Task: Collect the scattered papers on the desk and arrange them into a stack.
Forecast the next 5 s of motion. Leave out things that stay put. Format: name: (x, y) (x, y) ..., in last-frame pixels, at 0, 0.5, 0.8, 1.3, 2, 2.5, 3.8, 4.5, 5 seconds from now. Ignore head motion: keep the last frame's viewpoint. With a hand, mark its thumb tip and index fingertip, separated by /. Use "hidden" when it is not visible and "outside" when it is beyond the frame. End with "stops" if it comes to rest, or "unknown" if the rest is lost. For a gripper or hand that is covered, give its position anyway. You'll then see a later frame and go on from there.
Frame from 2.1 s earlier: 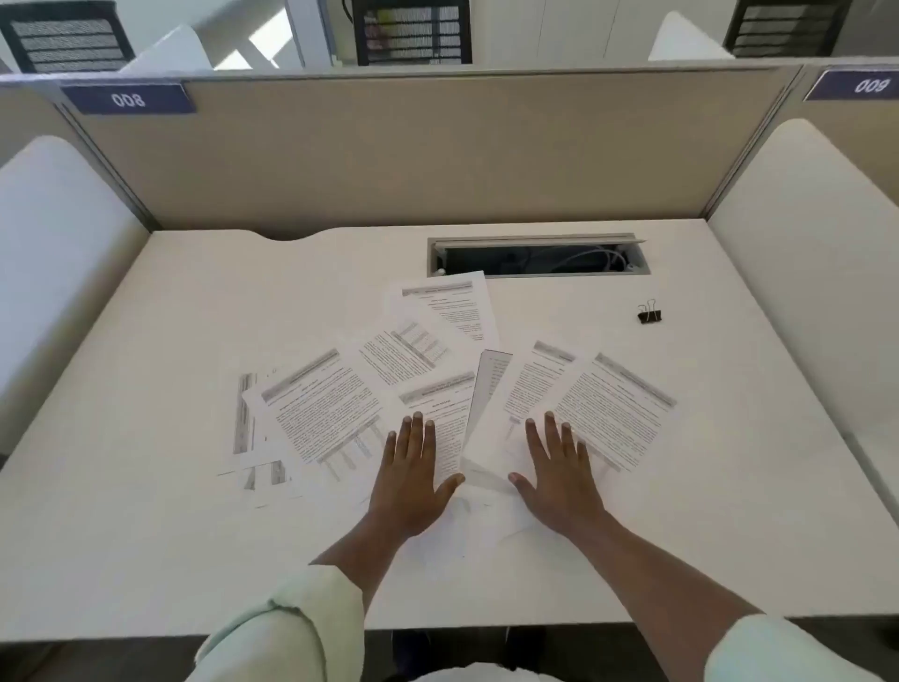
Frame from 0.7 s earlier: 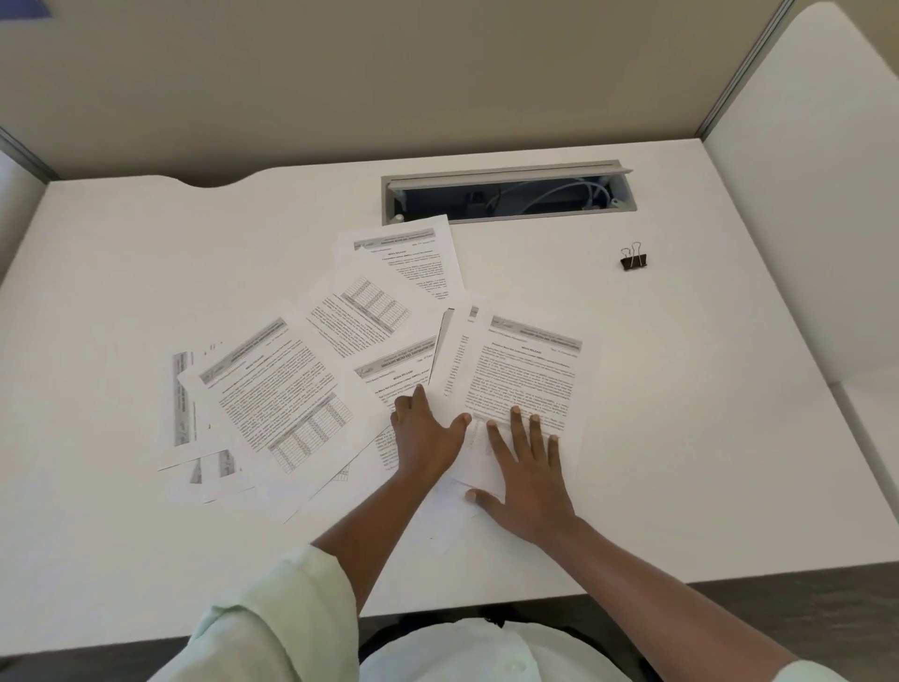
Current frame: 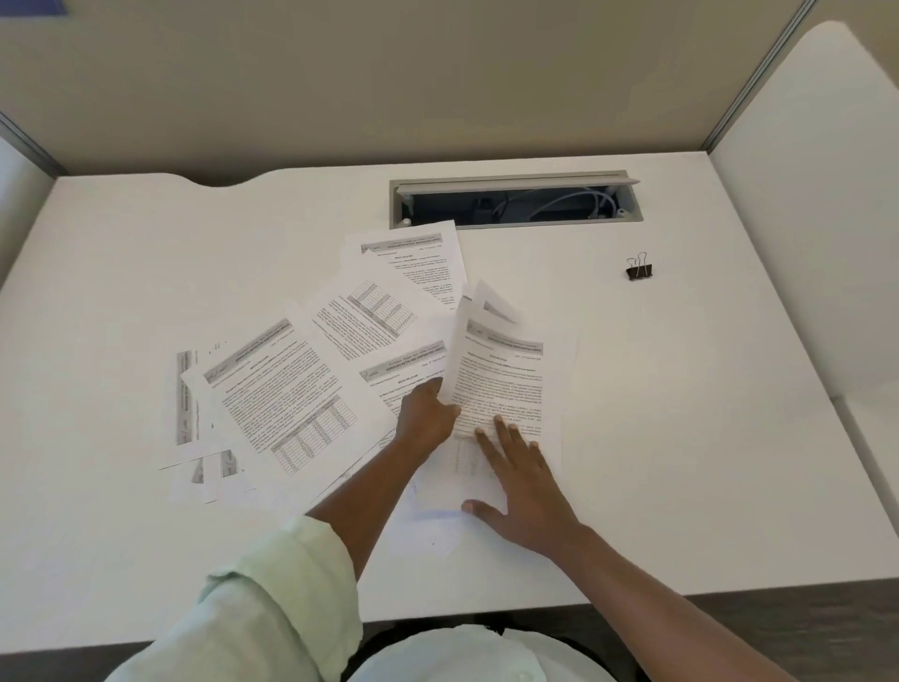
stack of printed papers: (494, 401) (468, 387) (444, 350) (427, 353) (469, 449) (447, 453) (474, 470) (453, 457) (426, 440)
printed paper sheet: (281, 401) (281, 401) (281, 401) (281, 401) (298, 395) (360, 395) (472, 453) (454, 444) (439, 419)
printed paper sheet: (403, 387) (403, 387) (403, 387) (403, 387) (403, 387) (403, 387) (403, 387) (371, 429) hidden
left hand: (457, 406)/(460, 389) (419, 402)/(421, 378) (382, 371)/(378, 344) (382, 393)/(370, 368) (361, 444)/(308, 408) (391, 454)/(382, 409) (381, 399)/(335, 345) (363, 384)/(323, 369) (395, 423)/(398, 403)
right hand: (465, 499)/(483, 427) (527, 386)/(518, 375) (503, 371)/(499, 355) (489, 367)/(485, 356) (522, 445)/(518, 437) (494, 450)/(491, 436) (538, 466)/(534, 468) (512, 460)/(513, 455) (488, 448)/(480, 435)

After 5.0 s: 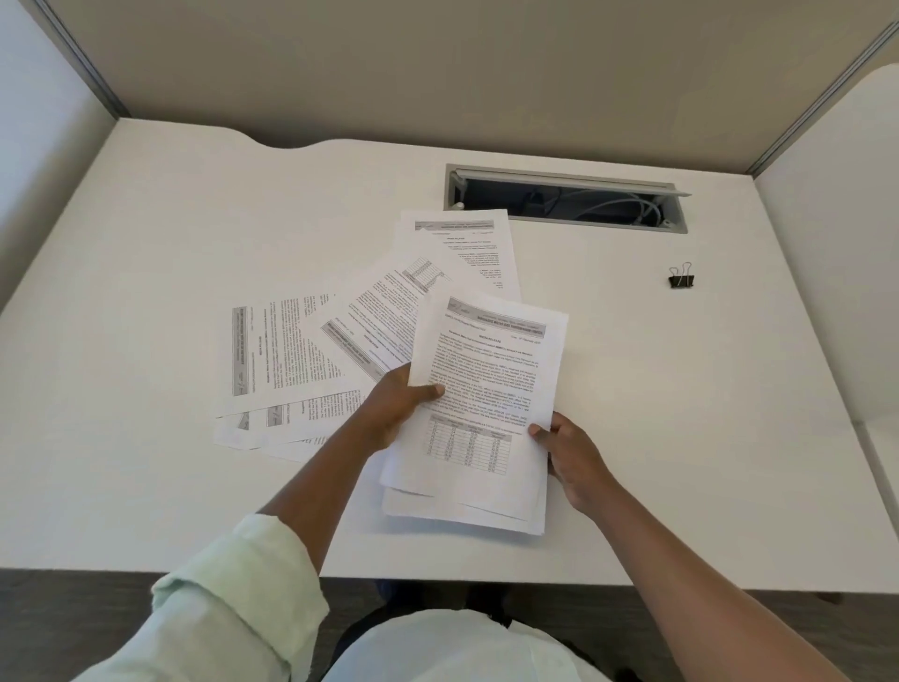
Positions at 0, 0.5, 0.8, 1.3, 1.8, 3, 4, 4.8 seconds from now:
stack of printed papers: (478, 411) (484, 391) (464, 401) (494, 316) (521, 371) (497, 433) (495, 444) (505, 436)
printed paper sheet: (480, 397) (483, 376) (463, 387) (495, 319) (522, 372) (495, 433) (492, 444) hidden
printed paper sheet: (382, 318) (382, 318) (382, 318) (382, 318) (382, 318) (471, 339) (507, 349) (437, 385)
left hand: (447, 392)/(448, 374) (450, 375)/(456, 355) (428, 385)/(433, 367) (431, 334)/(421, 302) (416, 386)/(378, 344) (412, 389)/(420, 372) (427, 367)/(403, 343) (368, 302)/(379, 303)
right hand: (529, 428)/(521, 415) (531, 399)/(515, 397) (516, 424)/(505, 409) (546, 368)/(548, 337) (581, 395)/(573, 394) (554, 453)/(543, 440) (544, 456)/(539, 440) (544, 456)/(536, 439)

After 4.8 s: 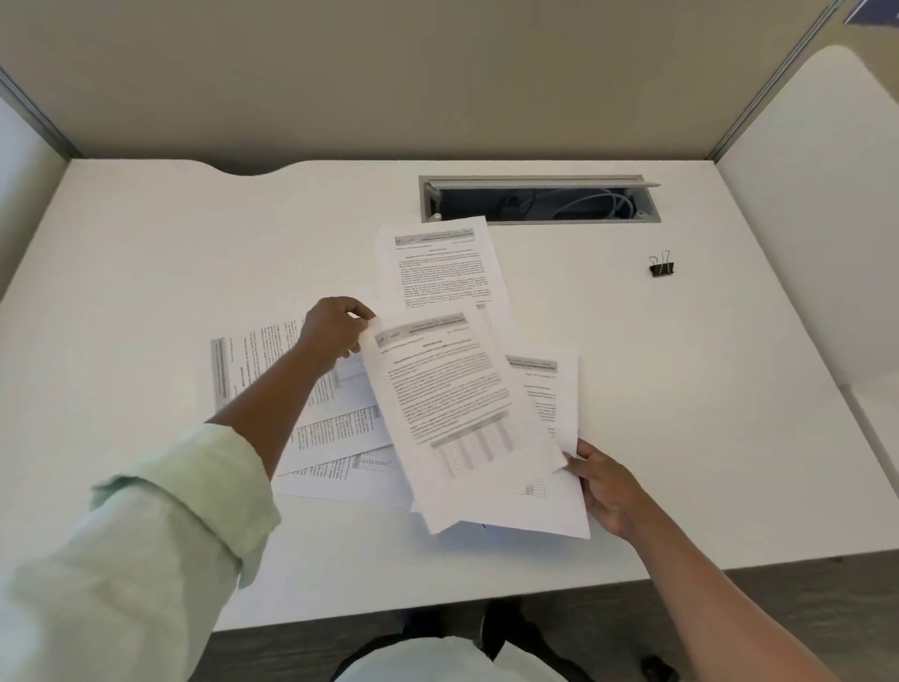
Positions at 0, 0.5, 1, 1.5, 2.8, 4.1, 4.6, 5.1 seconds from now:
stack of printed papers: (513, 443) (486, 441) (490, 430) (488, 452) (495, 467) (518, 460) (522, 462) (520, 444)
printed paper sheet: (452, 408) (471, 428) (469, 416) (462, 445) hidden hidden hidden hidden
printed paper sheet: (267, 363) (267, 363) (267, 363) (267, 363) (461, 448) (532, 401) hidden hidden
printed paper sheet: (334, 429) (334, 429) (334, 429) (334, 429) (334, 429) (476, 458) (498, 457) (509, 433)
printed paper sheet: (334, 471) (334, 471) (334, 471) (334, 471) (334, 471) (334, 471) (334, 471) (350, 396)
left hand: (358, 325)/(370, 324) (418, 333)/(384, 324) (444, 409)/(433, 393) (396, 419)/(323, 371) (403, 466)/(452, 427) (447, 481)/(496, 471) (425, 490)/(359, 418) (348, 444)/(372, 402)
right hand: (554, 459)/(544, 442) (532, 459)/(522, 438) (557, 414)/(519, 421) (547, 471)/(538, 460) (537, 466)/(534, 465) (596, 443)/(563, 456) (578, 471)/(574, 462) (575, 475)/(567, 463)

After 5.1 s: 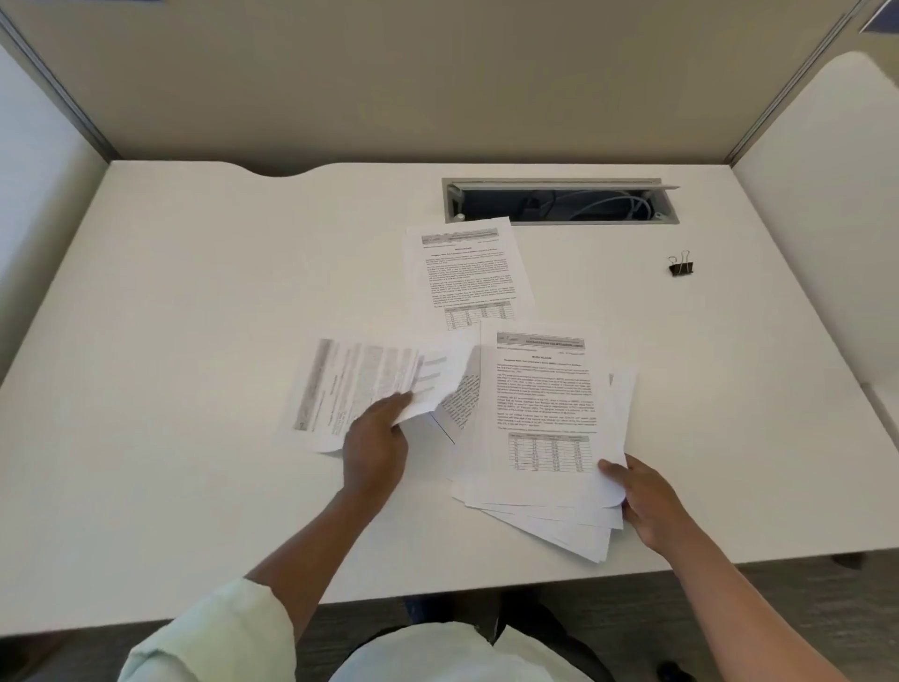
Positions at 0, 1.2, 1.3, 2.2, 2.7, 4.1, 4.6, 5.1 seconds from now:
stack of printed papers: (545, 436) (560, 414) (568, 420) (568, 437) (583, 318) (632, 415) (627, 422) (613, 422)
printed paper sheet: (545, 415) (700, 281) (724, 278) (693, 313) (822, 197) hidden hidden hidden
printed paper sheet: (379, 387) (556, 420) (569, 423) (566, 440) (580, 331) (637, 413) (632, 419) (618, 420)
printed paper sheet: (469, 281) (469, 281) (469, 281) (469, 281) (469, 281) (469, 281) (475, 298) (504, 317)
left hand: (380, 431)/(402, 391) (509, 414)/(509, 383) (524, 412)/(521, 385) (517, 431)/(518, 412) (522, 364)/(530, 332) (546, 358)/(490, 315) (507, 369)/(501, 334) (507, 365)/(512, 374)
right hand: (600, 466)/(593, 455) (618, 437)/(603, 420) (621, 423)/(603, 415) (615, 416)/(605, 401) (644, 353)/(635, 332) (683, 416)/(674, 409) (682, 424)/(672, 416) (669, 423)/(656, 414)

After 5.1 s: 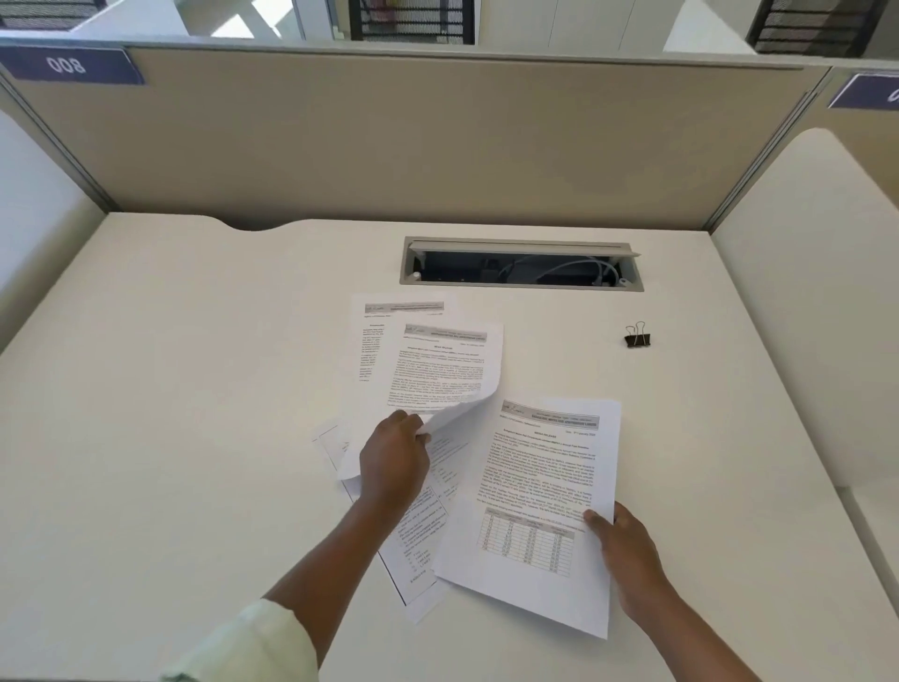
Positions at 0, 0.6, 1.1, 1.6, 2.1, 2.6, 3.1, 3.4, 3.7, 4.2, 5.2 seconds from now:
stack of printed papers: (534, 506) (514, 518) (507, 530) (497, 527) (499, 527) (495, 526) (495, 522) (496, 527) (509, 517) (513, 522) (501, 521)
printed paper sheet: (534, 506) (514, 518) (507, 530) (497, 527) (499, 527) (495, 526) (495, 522) hidden hidden hidden hidden
printed paper sheet: (433, 382) (415, 416) (402, 440) (401, 436) (398, 434) (406, 438) (410, 427) (494, 481) (509, 507) (513, 510) (487, 475)
left hand: (416, 437)/(416, 448) (370, 494)/(369, 482) (428, 564)/(410, 520) (441, 516)/(415, 461) (448, 527)/(414, 462) (430, 512)/(411, 462) (382, 486)/(407, 448) (476, 567)/(504, 527) (503, 591)/(471, 513) (365, 505)/(314, 488) (501, 541)/(506, 527)
right hand: (592, 516)/(582, 502) (572, 530)/(564, 516) (560, 543)/(554, 528) (546, 545)/(542, 530) (539, 543)/(537, 531) (539, 541)/(536, 530) (542, 534)/(539, 522) (568, 503)/(540, 512) (557, 530)/(552, 520) (562, 531)/(556, 520) (548, 522)/(547, 516)

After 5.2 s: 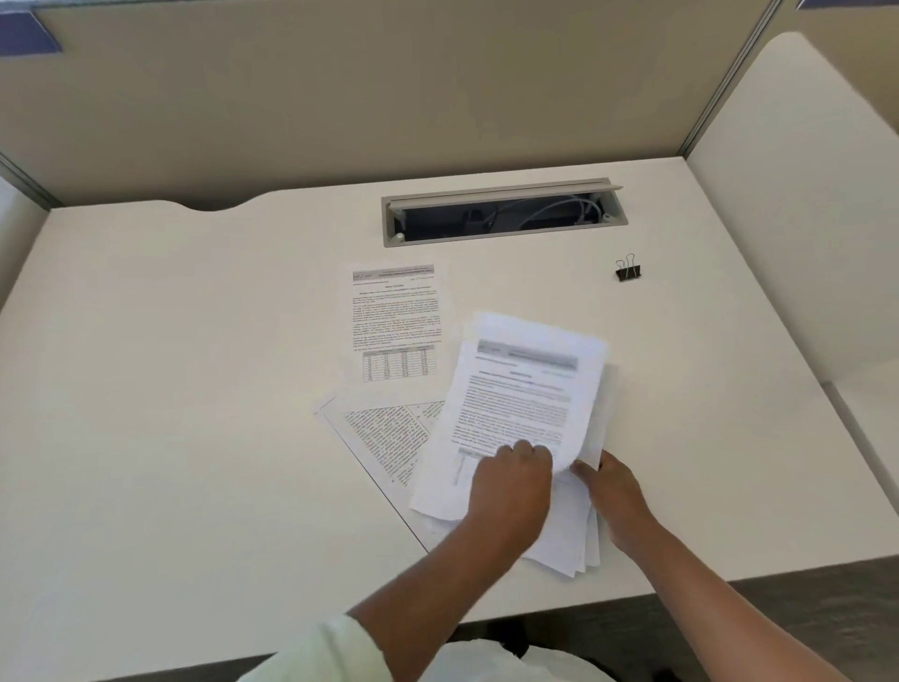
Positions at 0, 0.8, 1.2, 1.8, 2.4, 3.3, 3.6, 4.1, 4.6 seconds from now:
stack of printed papers: (523, 461) (523, 450) (532, 427) (527, 413) (457, 369) (486, 388) (518, 448) (512, 468) (506, 464)
printed paper sheet: (508, 419) (517, 438) (532, 427) (530, 413) (457, 369) (486, 388) (518, 448) (512, 468) (506, 464)
printed paper sheet: (396, 328) (396, 328) (396, 328) (396, 328) (396, 328) (396, 328) (396, 328) (334, 339) (328, 367)
left hand: (531, 478)/(534, 464) (533, 493)/(472, 431) (489, 429)/(433, 391) (451, 415)/(452, 394) (390, 410)/(386, 378) (407, 411)/(396, 397) (416, 397)/(362, 355) (406, 394)/(366, 361) (381, 429)/(400, 368)
right hand: (568, 455)/(566, 450) (569, 449)/(567, 443) (585, 438)/(577, 417) (586, 428)/(579, 397) (513, 405)/(515, 367) (547, 398)/(541, 386) (570, 456)/(566, 449) (562, 475)/(557, 470) (554, 475)/(552, 467)

